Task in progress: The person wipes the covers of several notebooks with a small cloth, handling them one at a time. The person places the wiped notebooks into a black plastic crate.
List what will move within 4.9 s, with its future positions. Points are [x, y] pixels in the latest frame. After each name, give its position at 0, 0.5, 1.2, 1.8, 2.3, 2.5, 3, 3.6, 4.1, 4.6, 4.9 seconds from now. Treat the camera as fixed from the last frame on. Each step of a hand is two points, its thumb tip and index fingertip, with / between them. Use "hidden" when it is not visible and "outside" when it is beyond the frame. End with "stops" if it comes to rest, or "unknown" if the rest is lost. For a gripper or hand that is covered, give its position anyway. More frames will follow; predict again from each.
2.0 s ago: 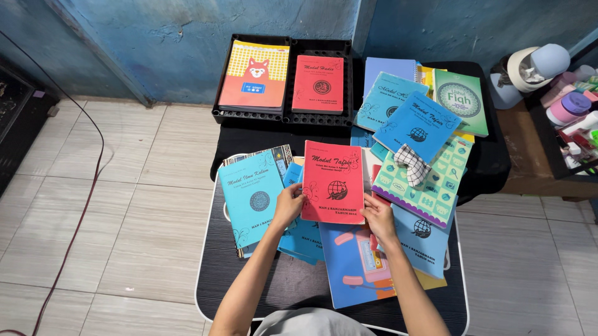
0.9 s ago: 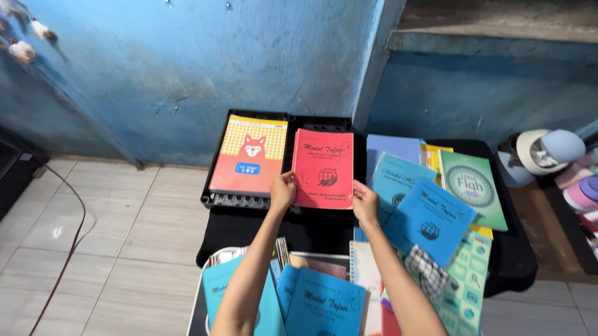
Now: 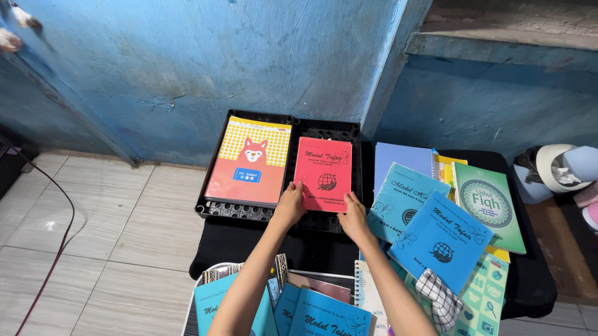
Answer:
teal Modul Ilmu Kalam notebook: [224, 313] [224, 313] [224, 313] [224, 313] [224, 313] [243, 315] [243, 316] [250, 304] [315, 295] [346, 299] [346, 300]
left hand: [304, 209]/[300, 180] [304, 209]/[299, 187] [340, 251]/[338, 223] [313, 322]/[302, 290] [235, 330]/[211, 309] outside/[193, 317] [204, 327]/[196, 314] [208, 323]/[202, 298] [280, 309]/[275, 283] [312, 313]/[314, 280] [314, 310]/[313, 279]
right hand: [340, 211]/[345, 192] [341, 212]/[348, 192] [364, 252]/[367, 234] [359, 326]/[360, 304] outside/[312, 317] outside/[288, 322] outside/[276, 329] outside/[283, 322] [351, 327]/[354, 299] [385, 333]/[388, 306] outside/[390, 315]

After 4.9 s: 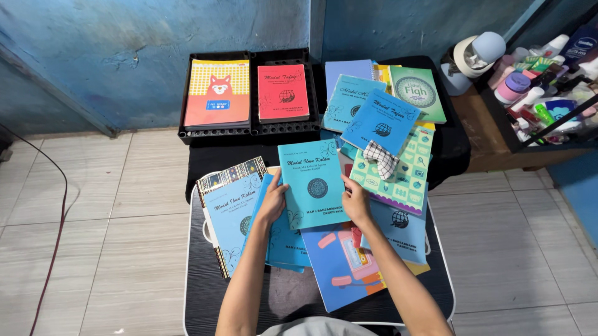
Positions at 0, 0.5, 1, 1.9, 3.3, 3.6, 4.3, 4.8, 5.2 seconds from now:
teal Modul Ilmu Kalam notebook: [314, 184] [315, 184] [308, 182] [301, 179] [300, 183] stops
small white checkered cloth: [381, 159] [374, 152] [359, 156] [306, 207] [302, 167] [305, 173] [314, 157] [294, 159] [278, 159]
left hand: [286, 185]/[283, 166] [288, 185]/[284, 167] [281, 184]/[276, 165] [275, 184]/[270, 164] [275, 186]/[270, 166] stops
right hand: [346, 192]/[343, 175] [370, 168]/[374, 152] [366, 164]/[360, 151] [315, 211]/[298, 204] [308, 173]/[300, 162] [314, 178]/[303, 168] [320, 159]/[312, 149] [302, 162]/[292, 153] [286, 160]/[273, 152]

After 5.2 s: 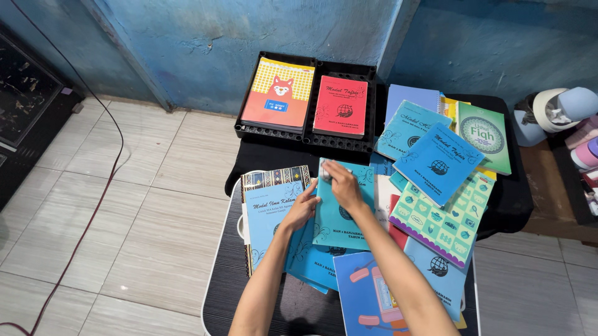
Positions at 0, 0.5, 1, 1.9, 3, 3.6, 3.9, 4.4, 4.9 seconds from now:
teal Modul Ilmu Kalam notebook: [344, 204] [345, 204] [345, 204] [346, 203] [349, 206] [348, 205] [345, 204] [348, 197] [347, 179]
small white checkered cloth: [328, 172] [332, 185] [353, 190] [362, 213] [429, 193] [435, 202] stops
right hand: [336, 175]/[325, 164] [340, 192]/[330, 180] [362, 196]/[353, 185] [372, 222]/[364, 208] [434, 203]/[434, 188] [393, 209]/[399, 190] [357, 221]/[366, 203] [331, 243]/[349, 213] [369, 212]/[368, 197]

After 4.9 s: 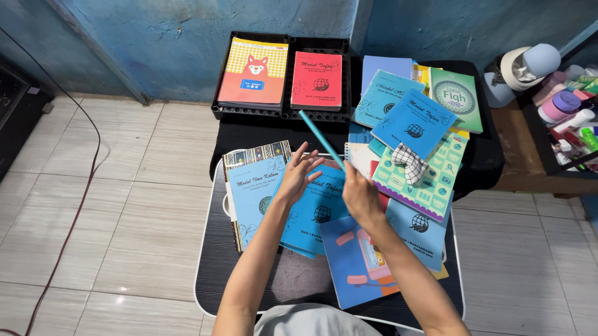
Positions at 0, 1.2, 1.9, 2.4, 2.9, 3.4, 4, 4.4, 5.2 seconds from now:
teal Modul Ilmu Kalam notebook: [325, 144] [332, 165] [331, 170] stops
small white checkered cloth: [409, 162] [409, 162] [405, 156] [404, 156] [398, 153] [317, 186] [323, 206] [322, 188] [327, 179]
left hand: [309, 161]/[305, 143] [304, 171]/[305, 157] [303, 173]/[306, 161] stops
right hand: [349, 174]/[347, 160] [352, 197]/[357, 179] [400, 164]/[407, 145] [403, 162]/[406, 143] [408, 158]/[403, 144] [328, 192]/[317, 178] [333, 214]/[317, 201] [330, 196]/[318, 182] [336, 188]/[329, 173]

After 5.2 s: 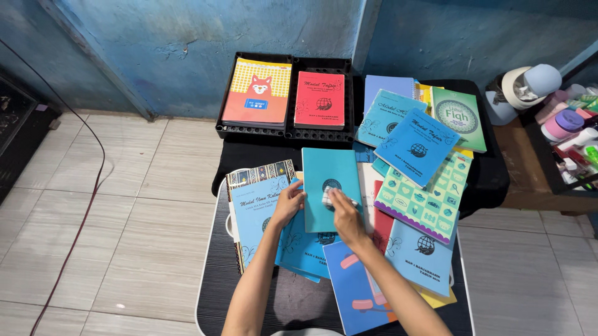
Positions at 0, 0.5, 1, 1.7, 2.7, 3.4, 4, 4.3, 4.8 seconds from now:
small white checkered cloth: [331, 197] [328, 181] [338, 161] [322, 157] [322, 168] [323, 184] [343, 204] [360, 192] [408, 172]
right hand: [340, 206]/[333, 191] [337, 189]/[330, 175] [345, 167]/[339, 153] [330, 163]/[323, 150] [329, 174]/[320, 161] [332, 192]/[323, 178] [353, 214]/[345, 198] [369, 200]/[364, 185] [416, 183]/[415, 166]

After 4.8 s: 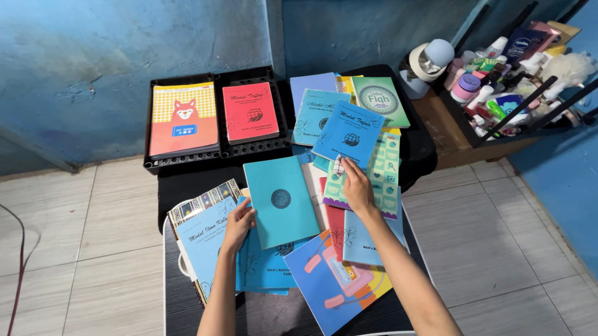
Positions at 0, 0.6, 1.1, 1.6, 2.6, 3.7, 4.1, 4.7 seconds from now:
teal Modul Ilmu Kalam notebook: [281, 201] [281, 201] [277, 199] [277, 201] [259, 180] [283, 209] [281, 211] [271, 166]
small white checkered cloth: [340, 166] [344, 182] [350, 182] stops
left hand: [253, 210]/[253, 197] [253, 211]/[252, 198] [250, 214]/[250, 200] [246, 212]/[247, 195] [240, 181]/[235, 177] [260, 228]/[253, 209] [257, 230]/[248, 216] [246, 188]/[238, 176]
right hand: [349, 174]/[344, 159] [337, 188]/[339, 168] [305, 204]/[310, 184] [308, 208]/[307, 191] [291, 205]/[278, 188] [306, 224]/[303, 217] [310, 229]/[310, 211] [303, 185]/[303, 169]

